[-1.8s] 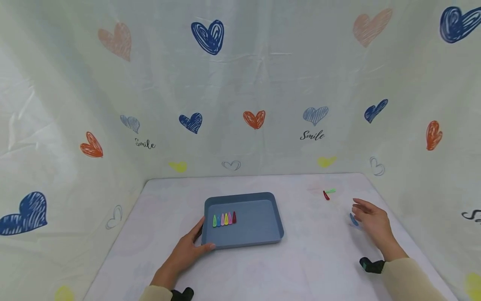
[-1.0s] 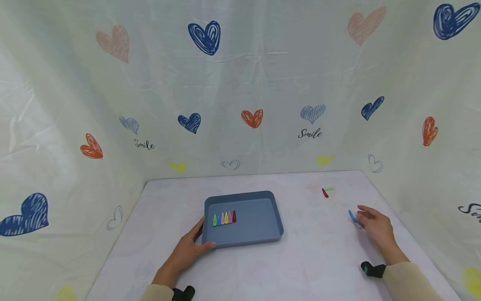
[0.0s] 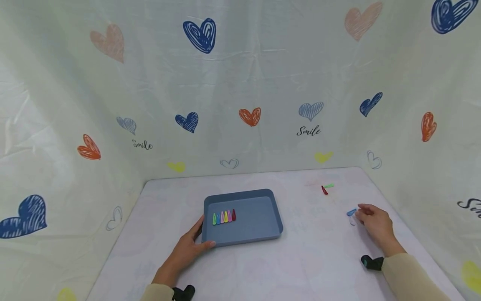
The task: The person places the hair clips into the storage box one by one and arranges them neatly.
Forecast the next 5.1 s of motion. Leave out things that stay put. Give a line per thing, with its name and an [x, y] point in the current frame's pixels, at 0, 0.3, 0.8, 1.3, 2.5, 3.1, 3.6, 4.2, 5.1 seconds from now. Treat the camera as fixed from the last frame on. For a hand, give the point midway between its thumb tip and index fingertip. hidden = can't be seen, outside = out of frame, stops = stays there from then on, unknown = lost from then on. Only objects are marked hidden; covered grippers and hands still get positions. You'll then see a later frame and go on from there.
blue hair clip: [352, 212] [351, 212] [350, 209] [345, 209] [319, 196] [298, 194] [279, 192] [255, 194] [239, 211]
right hand: [360, 212] [358, 212] [352, 211] [347, 210] [320, 192] [299, 191] [279, 189] [253, 192] [237, 208]

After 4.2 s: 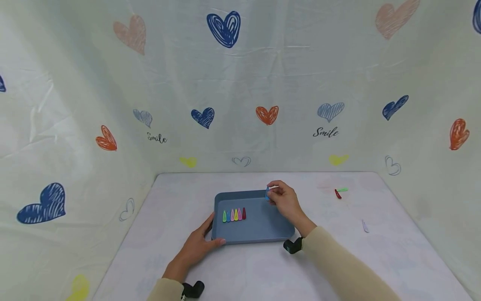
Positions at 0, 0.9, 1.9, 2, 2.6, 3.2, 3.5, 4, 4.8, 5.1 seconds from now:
blue hair clip: [268, 194] [250, 210] stops
right hand: [266, 192] [248, 207] [245, 211] [245, 211] [245, 210] [248, 205] [251, 199] [265, 193] [321, 193] [346, 198]

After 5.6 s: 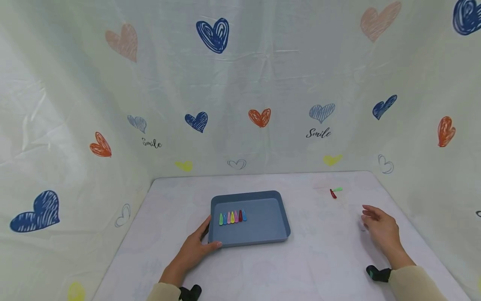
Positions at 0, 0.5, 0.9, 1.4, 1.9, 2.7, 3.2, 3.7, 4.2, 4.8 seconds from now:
lavender hair clip: [362, 224] [362, 224] [360, 224] [359, 222] [359, 222] [362, 220] [351, 215] [333, 200] [309, 194] [279, 192]
right hand: [366, 213] [366, 216] [365, 220] [363, 222] [363, 224] [366, 220] [355, 212] [334, 199] [310, 191] [279, 189]

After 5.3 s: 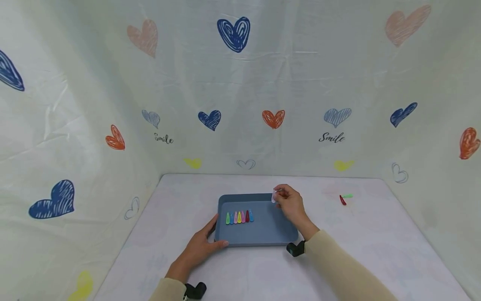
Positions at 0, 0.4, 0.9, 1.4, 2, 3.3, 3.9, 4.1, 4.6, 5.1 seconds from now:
lavender hair clip: [274, 197] [266, 201] [259, 209] [257, 212] stops
right hand: [272, 194] [265, 198] [257, 206] [255, 209] [254, 210] [253, 213] [253, 214] [253, 214] [253, 213] [254, 210]

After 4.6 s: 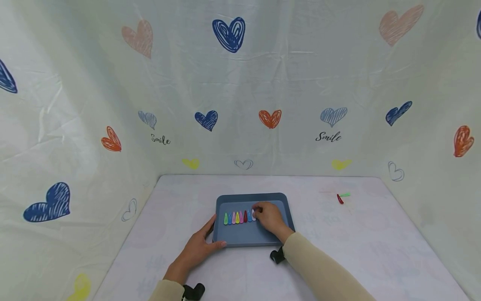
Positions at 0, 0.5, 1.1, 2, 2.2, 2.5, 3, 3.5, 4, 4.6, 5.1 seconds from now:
right hand: [251, 213] [252, 210] [264, 196] [330, 183] [341, 185] [345, 190] [341, 196] [346, 195] [344, 194] [340, 198] [338, 198]

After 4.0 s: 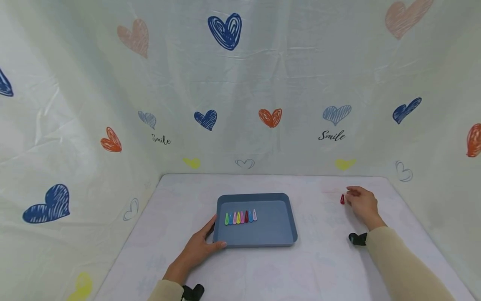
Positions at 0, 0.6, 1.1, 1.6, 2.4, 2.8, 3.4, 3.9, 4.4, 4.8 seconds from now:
dark red hair clip: [343, 199] [342, 199] [340, 198] [339, 197] [326, 192] [319, 193] [303, 194] [284, 194] [268, 200] [262, 206]
right hand: [349, 194] [344, 199] [342, 199] [342, 195] [328, 190] [321, 191] [305, 192] [284, 192] [267, 197] [260, 203]

